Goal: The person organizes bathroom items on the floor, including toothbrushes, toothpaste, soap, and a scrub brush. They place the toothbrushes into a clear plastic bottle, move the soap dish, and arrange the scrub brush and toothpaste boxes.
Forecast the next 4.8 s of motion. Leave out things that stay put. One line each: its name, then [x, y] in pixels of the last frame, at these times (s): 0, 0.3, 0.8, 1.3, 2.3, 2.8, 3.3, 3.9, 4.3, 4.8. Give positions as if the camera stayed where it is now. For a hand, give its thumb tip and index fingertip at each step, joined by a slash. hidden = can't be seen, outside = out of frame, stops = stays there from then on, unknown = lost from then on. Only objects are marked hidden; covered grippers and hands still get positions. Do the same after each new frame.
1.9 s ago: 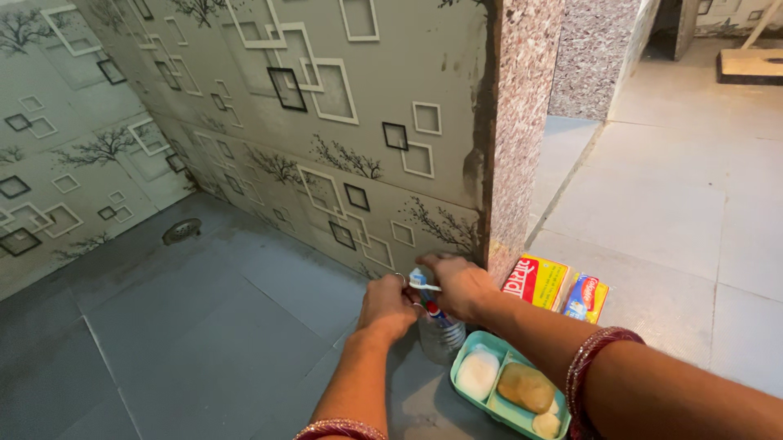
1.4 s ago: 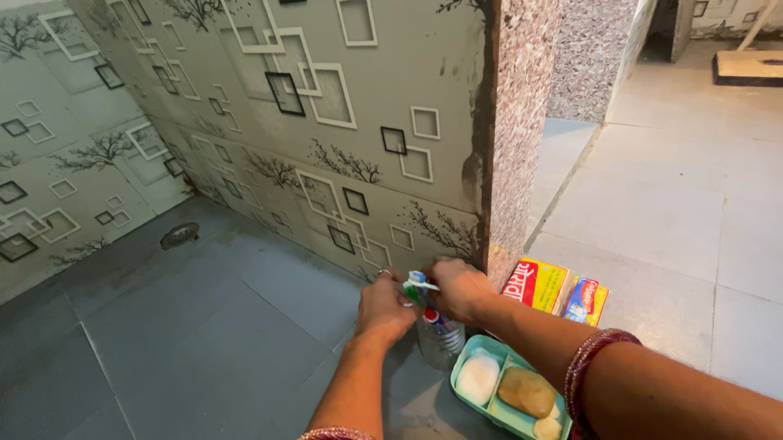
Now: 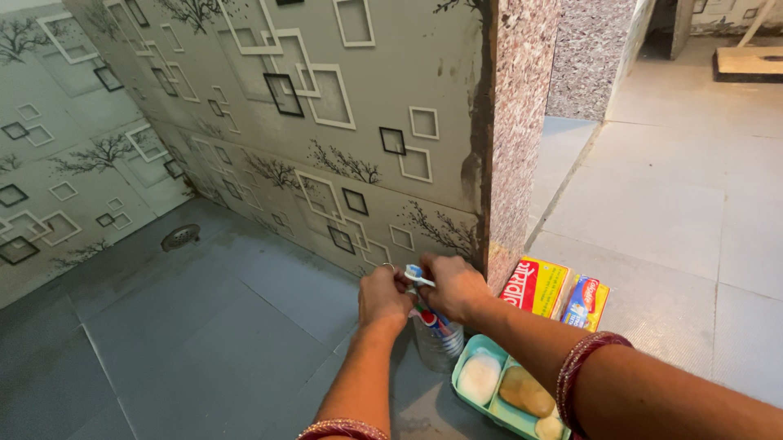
white toothbrush with blue bristles: [428, 282] [427, 283] [423, 270] [423, 276] [422, 277] [422, 282] [426, 272] [420, 297] [425, 302] [433, 305]
left hand: [413, 298]/[407, 282] [407, 297]/[405, 284] [400, 293]/[406, 279] [393, 283]/[403, 276] [396, 286]/[400, 269] [398, 291]/[401, 272] [409, 304]/[398, 279] [397, 310]/[396, 297] [396, 308]/[398, 300] [408, 305]/[397, 306]
right hand: [424, 291]/[425, 275] [421, 293]/[421, 277] [409, 277]/[420, 263] [422, 286]/[419, 273] [426, 294]/[432, 288] [429, 295]/[427, 287] [426, 282]/[429, 274] [432, 317]/[413, 316] [432, 319]/[416, 317] [437, 321]/[433, 310]

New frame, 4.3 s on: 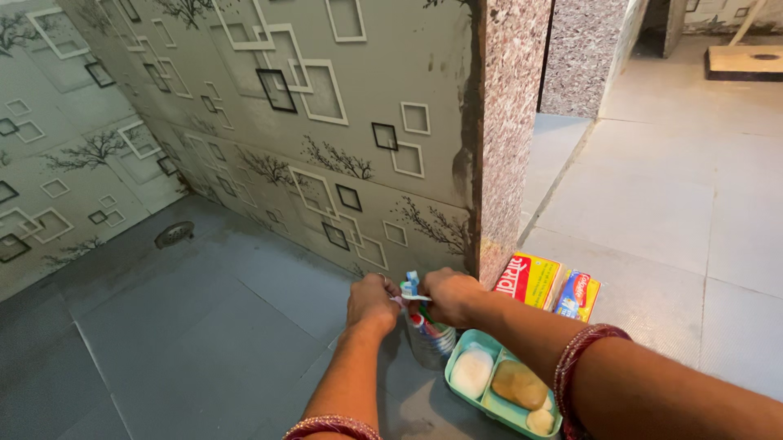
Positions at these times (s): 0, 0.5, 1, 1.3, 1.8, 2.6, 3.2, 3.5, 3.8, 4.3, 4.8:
white toothbrush with blue bristles: [422, 298] [430, 301] [430, 300] [428, 300] [424, 299] [424, 274] [410, 262] [426, 279] [420, 280] [422, 287] [418, 293]
left hand: [394, 304]/[396, 297] [406, 302]/[395, 302] [407, 296]/[393, 299] [404, 290]/[393, 297] [398, 289]/[394, 298] [402, 303]/[399, 295] [408, 291]/[396, 277] [413, 290]/[406, 258] [408, 293]/[409, 268] [410, 292]/[409, 270] [406, 304]/[400, 286]
right hand: [430, 315]/[413, 313] [434, 317]/[430, 306] [435, 316]/[432, 305] [432, 317]/[431, 308] [423, 311]/[418, 304] [414, 284]/[424, 291] [396, 265]/[406, 271] [416, 285]/[424, 275] [421, 294]/[426, 280] [435, 301]/[428, 280] [430, 293]/[431, 279]

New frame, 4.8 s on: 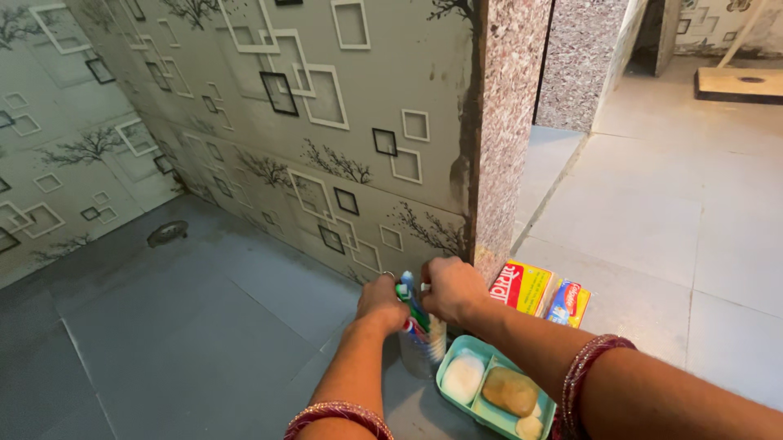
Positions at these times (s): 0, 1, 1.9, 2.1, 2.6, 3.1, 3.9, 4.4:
left hand: [403, 308]/[397, 290] [394, 299]/[390, 279] [402, 297]/[396, 285] [402, 290]/[395, 278] [399, 287]/[400, 276] [399, 292]/[407, 281] stops
right hand: [427, 298]/[428, 284] [401, 295]/[414, 281] [414, 297]/[410, 283] [415, 298]/[414, 284] [417, 301]/[423, 290] [415, 296]/[419, 279] [416, 300]/[423, 282] [424, 309]/[422, 278]

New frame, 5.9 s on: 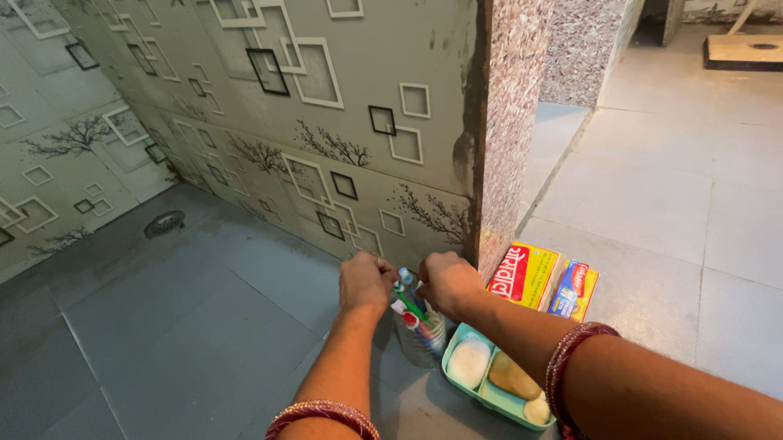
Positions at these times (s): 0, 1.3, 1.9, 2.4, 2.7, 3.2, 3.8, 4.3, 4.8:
left hand: [392, 276]/[394, 271] [406, 305]/[383, 303] [401, 308]/[384, 302] [401, 304]/[384, 271] [399, 302]/[393, 271] [411, 297]/[382, 258] [399, 315]/[382, 262] [378, 303]/[373, 271] [378, 298]/[379, 280]
right hand: [420, 296]/[426, 284] [438, 299]/[435, 292] [428, 315]/[423, 313] [427, 315]/[422, 314] [427, 314]/[423, 315] [434, 310]/[425, 310] [455, 314]/[445, 317] [426, 317]/[409, 317] [430, 331]/[404, 320]

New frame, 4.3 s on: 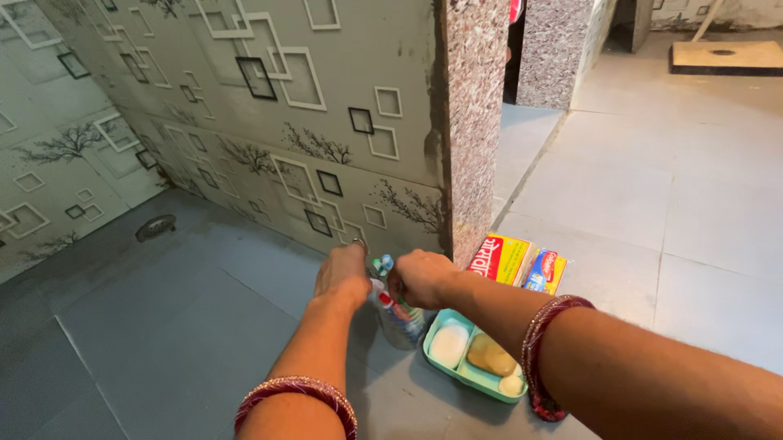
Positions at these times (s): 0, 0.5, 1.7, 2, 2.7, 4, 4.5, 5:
clear plastic bottle: [400, 321] [401, 320] [405, 322] [407, 320] [407, 314] [411, 313] stops
green and blue toothbrushes: [387, 279] [392, 281] [394, 283] [392, 282] [394, 281] [394, 292] stops
left hand: [365, 285]/[361, 257] [365, 282]/[366, 266] [384, 294]/[376, 275] [390, 300]/[377, 282] [366, 302]/[363, 282] [383, 307]/[383, 284] [397, 318]/[394, 315] [411, 348]/[387, 318]
right hand: [410, 297]/[394, 299] [413, 311]/[390, 303] [420, 309]/[391, 301] [430, 298]/[405, 298] [415, 302]/[417, 292] [427, 281]/[423, 278] [427, 295]/[422, 266] [450, 302]/[433, 281]

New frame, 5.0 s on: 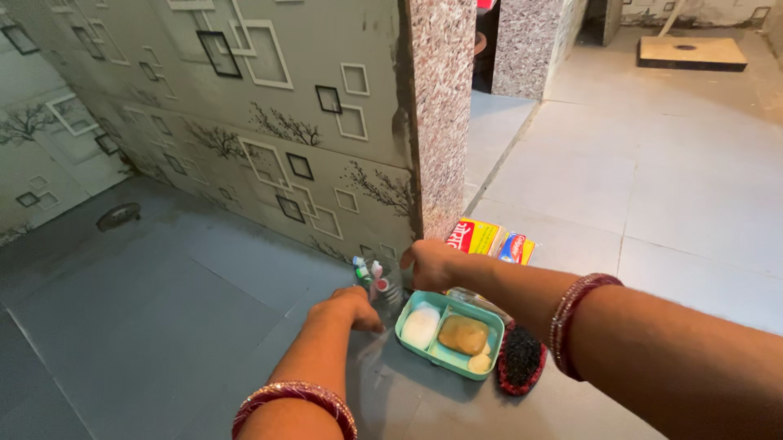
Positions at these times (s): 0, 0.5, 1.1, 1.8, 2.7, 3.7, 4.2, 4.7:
left hand: [381, 333]/[359, 304] [411, 361]/[366, 313] [425, 348]/[380, 287] [447, 324]/[439, 301] [416, 367]/[411, 299] [431, 340]/[428, 280] [425, 350]/[429, 292] [438, 346]/[440, 288]
right hand: [420, 287]/[404, 267] [452, 316]/[437, 292] [449, 358]/[416, 308] [475, 357]/[447, 297] [462, 368]/[443, 311] [435, 360]/[424, 303] [452, 360]/[438, 304] [460, 356]/[446, 298]

